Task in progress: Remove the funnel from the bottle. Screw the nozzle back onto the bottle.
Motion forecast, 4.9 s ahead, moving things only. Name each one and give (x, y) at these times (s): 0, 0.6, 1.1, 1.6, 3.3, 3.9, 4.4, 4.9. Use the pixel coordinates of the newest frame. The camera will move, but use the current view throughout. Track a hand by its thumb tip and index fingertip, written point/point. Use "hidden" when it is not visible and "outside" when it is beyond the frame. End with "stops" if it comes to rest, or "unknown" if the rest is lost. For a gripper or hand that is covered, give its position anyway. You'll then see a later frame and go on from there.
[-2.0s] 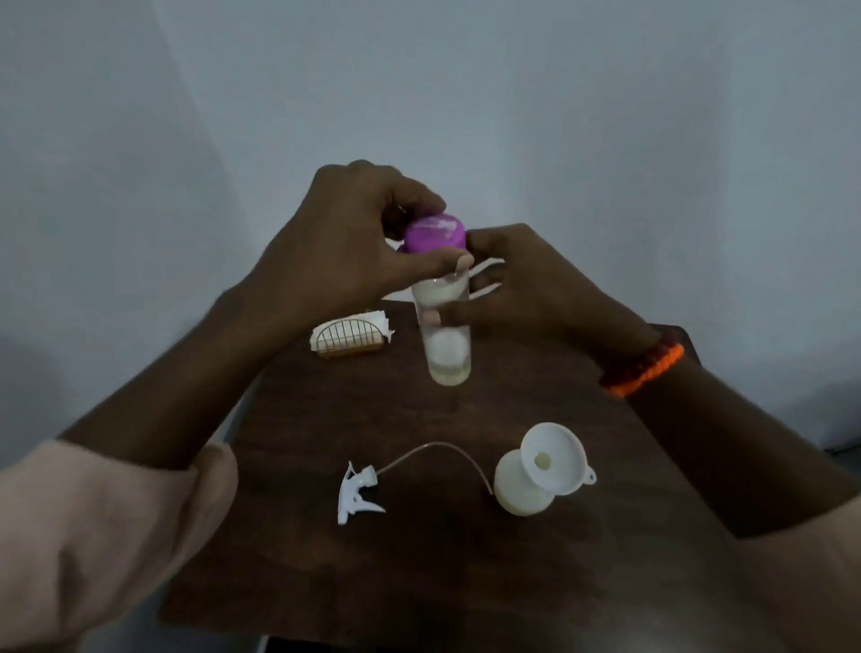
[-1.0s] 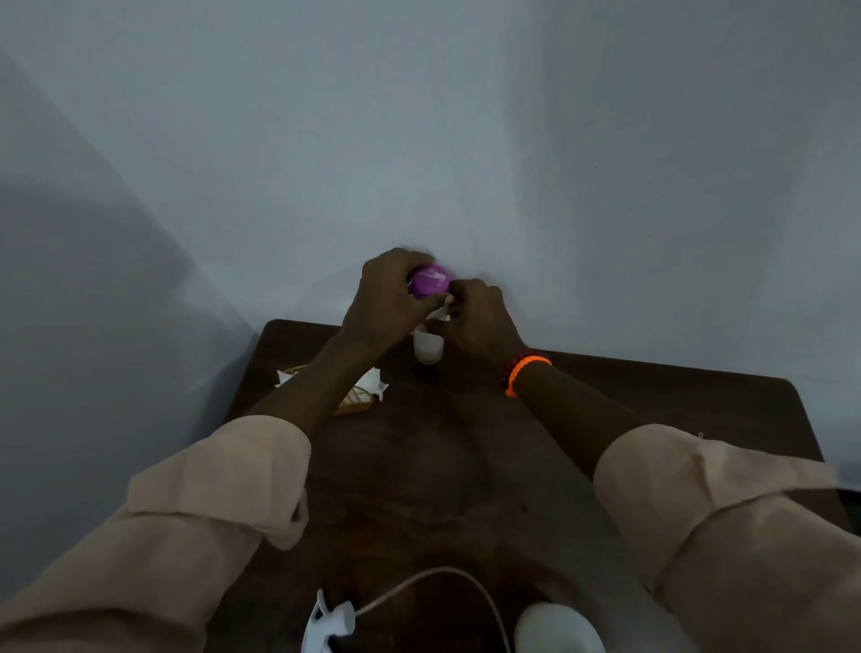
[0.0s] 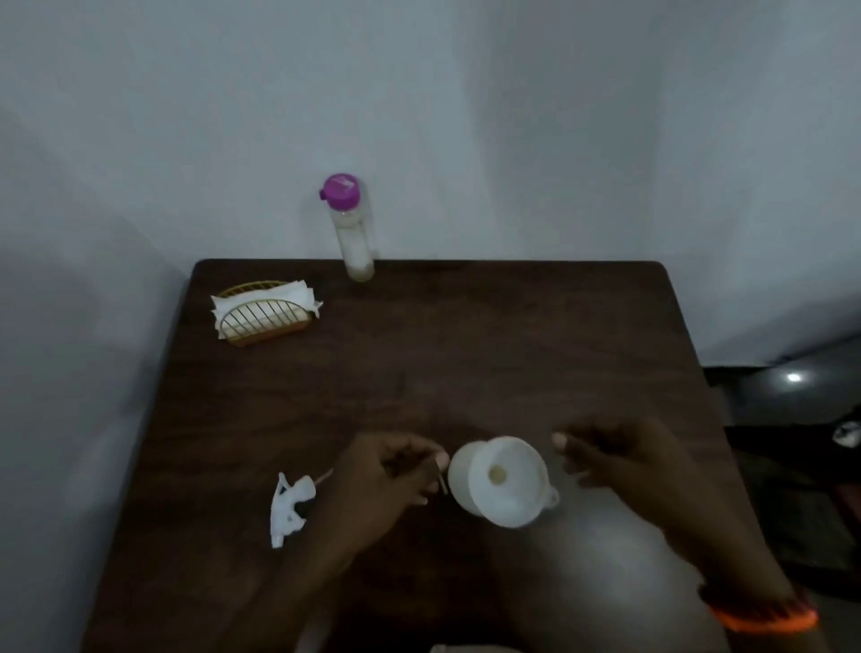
white plastic funnel: (509, 481) (502, 469) (509, 479) (475, 364) (425, 277) stops
white spray nozzle with tube: (288, 505) (288, 505) (288, 505) (288, 505) (288, 505) (293, 503) (311, 473) (309, 465)
left hand: (439, 459)/(447, 456) (474, 482)/(472, 460) (476, 496)/(474, 471) (441, 371)/(440, 353) (281, 464)/(276, 469) (295, 511)/(280, 515) (309, 471)/(309, 466) (317, 480)/(315, 459)
right hand: (558, 445)/(556, 455) (556, 479)/(544, 473) (567, 490)/(555, 478) (520, 366)/(507, 354) unknown

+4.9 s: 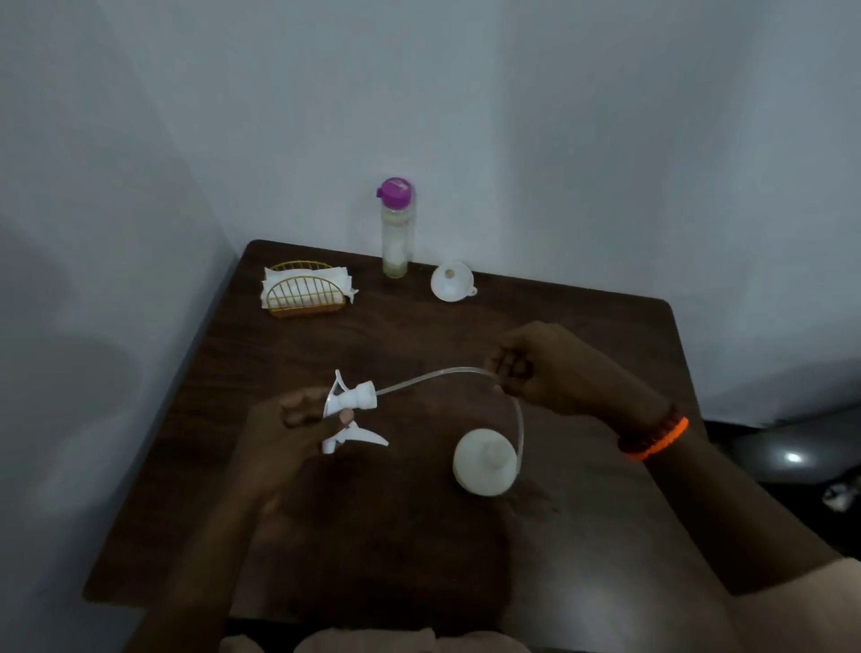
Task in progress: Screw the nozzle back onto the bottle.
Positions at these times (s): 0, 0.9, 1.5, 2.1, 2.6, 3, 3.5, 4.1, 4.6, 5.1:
white spray nozzle with tube: (344, 407) (338, 412) (453, 416) (525, 440) (513, 449) (516, 446) (510, 443) stops
left hand: (350, 421)/(349, 404) (339, 433)/(328, 392) (475, 440)/(482, 402) (513, 432)/(495, 395) (492, 487)/(482, 445) (504, 467)/(478, 435) (507, 468)/(484, 434) (509, 469)/(508, 409) (515, 475)/(503, 388) (507, 468)/(494, 385)
right hand: (501, 387)/(491, 377) (497, 409)/(495, 403) (507, 452)/(514, 444) (497, 460)/(511, 429) (500, 462)/(508, 438) (508, 465)/(522, 424) (520, 452)/(520, 435) stops

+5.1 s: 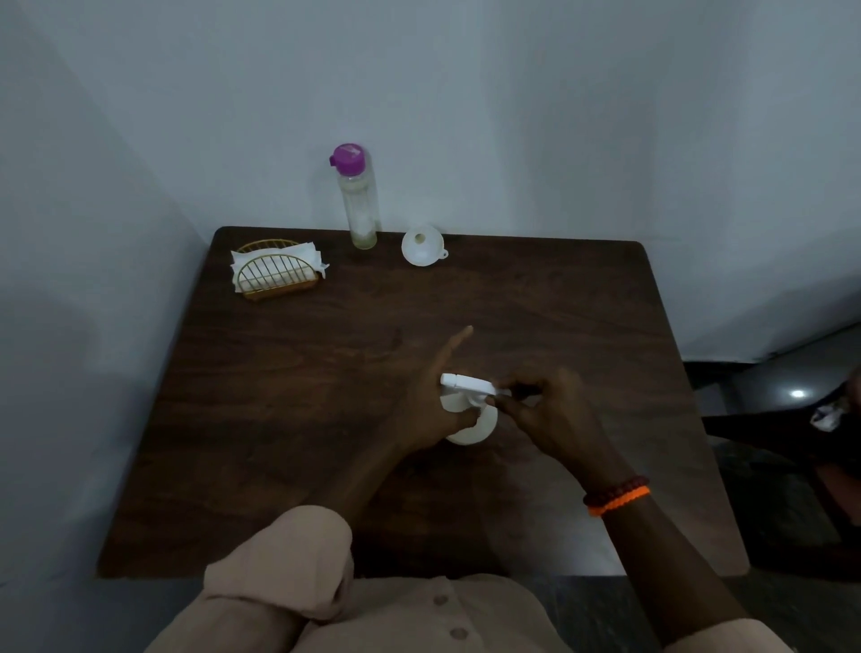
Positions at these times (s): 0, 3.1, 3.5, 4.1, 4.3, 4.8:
white spray nozzle with tube: (468, 386) hidden hidden (523, 344) (514, 279) (497, 201)
translucent spray bottle: (472, 421) hidden hidden (523, 400) (512, 335) (488, 246)

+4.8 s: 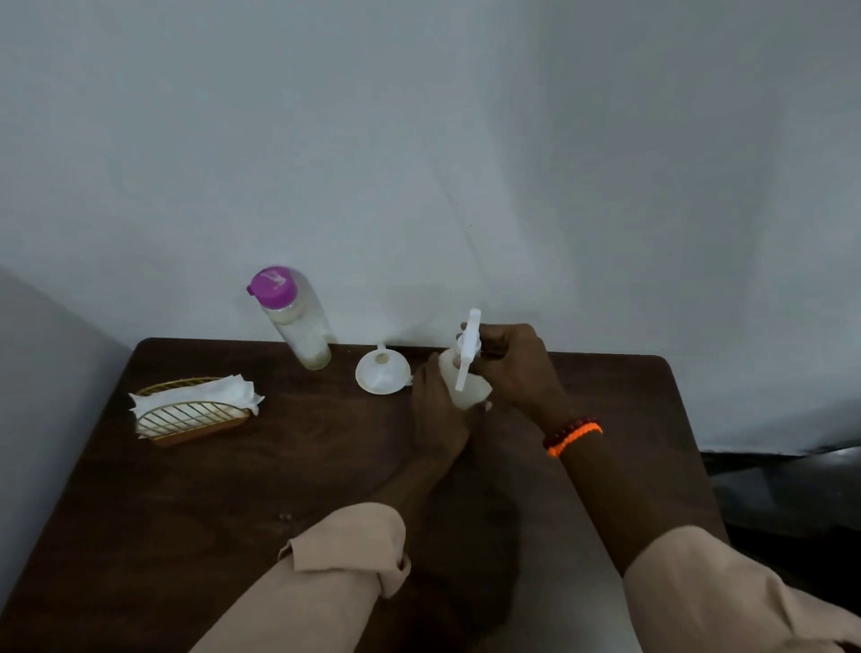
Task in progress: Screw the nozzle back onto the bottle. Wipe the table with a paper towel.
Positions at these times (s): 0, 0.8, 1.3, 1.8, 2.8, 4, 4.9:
translucent spray bottle: (464, 381) (458, 363) stops
white paper towel: hidden hidden hidden (187, 396) (131, 408) outside outside
left hand: (483, 405)/(443, 362) (464, 423)/(421, 366) (182, 485)/(177, 467) (134, 411)/(133, 399) (58, 415)/(64, 410) outside outside
right hand: (459, 361)/(457, 343) (495, 360)/(508, 327) (288, 472)/(284, 467) (239, 390)/(243, 371) (199, 378)/(197, 378) outside outside

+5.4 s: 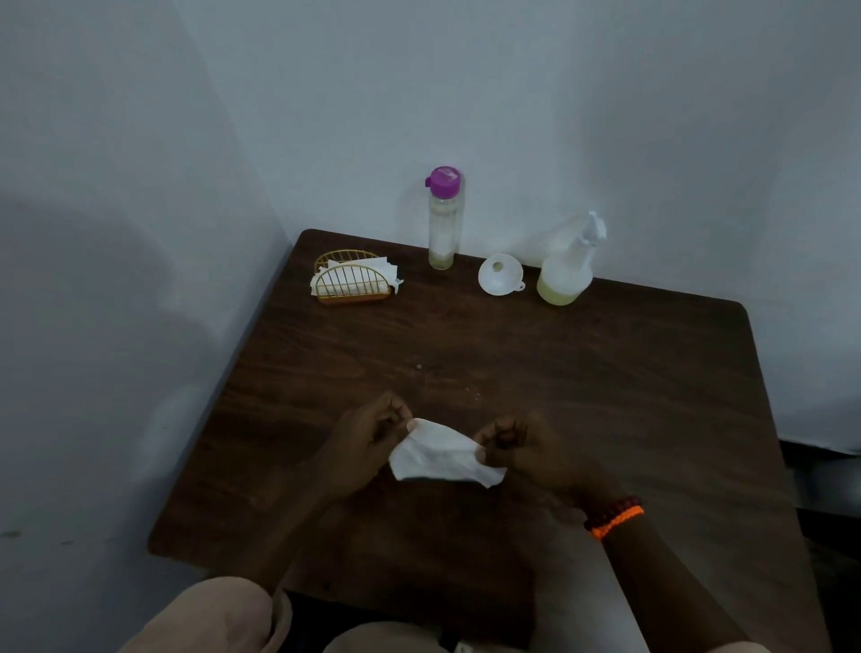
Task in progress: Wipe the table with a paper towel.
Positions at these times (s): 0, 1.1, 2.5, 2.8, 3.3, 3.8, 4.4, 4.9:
white paper towel: (445, 454) (456, 394) (374, 492) (502, 485) (340, 537) (538, 554) (358, 573) (480, 605)
left hand: (412, 420)/(412, 425) (333, 407)/(330, 383) (319, 421)/(325, 391) (313, 436)/(318, 404) (309, 453)/(313, 419) (310, 460)/(314, 426) stops
right hand: (482, 456)/(474, 447) (451, 400)/(459, 369) (361, 503)/(368, 457) (489, 498)/(502, 457) (324, 550)/(333, 500) (525, 567)/(539, 520) (340, 589)/(348, 534) (460, 632)/(469, 573)

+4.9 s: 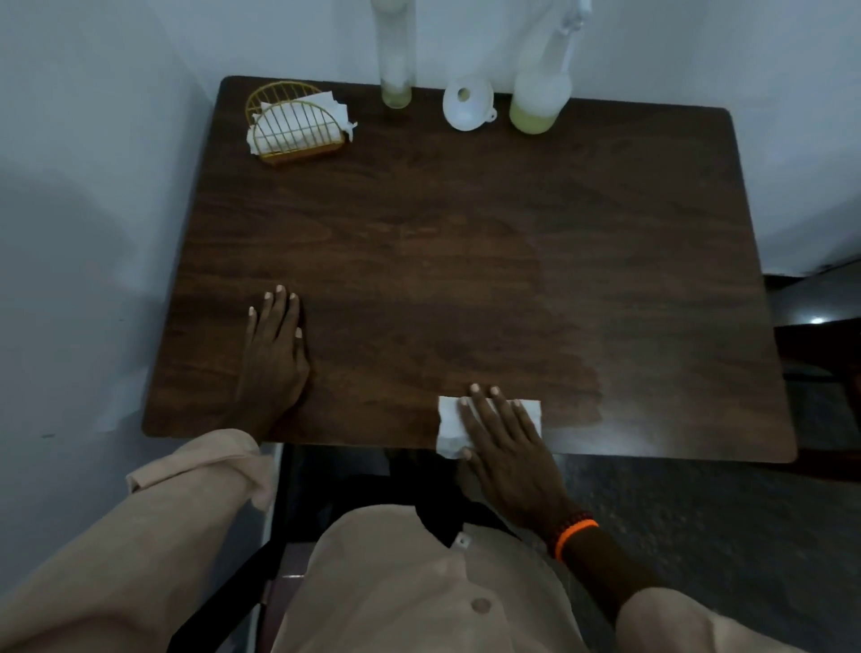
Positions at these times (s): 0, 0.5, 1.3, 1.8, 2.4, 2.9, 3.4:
white paper towel: (484, 424) (464, 439) (459, 440) (462, 484) (592, 416) (811, 328) (766, 260)
left hand: (296, 331)/(290, 300) (303, 340)/(296, 309) (416, 462)/(433, 444) (429, 491)/(437, 484) (558, 379)/(565, 371) (785, 300)/(793, 291) (759, 240)/(750, 232)
right hand: (469, 448)/(471, 401) (445, 470)/(444, 421) (495, 460)/(489, 432) (497, 493)/(494, 476) (645, 428)/(648, 434) (849, 359)/(856, 356) (783, 278)/(786, 277)

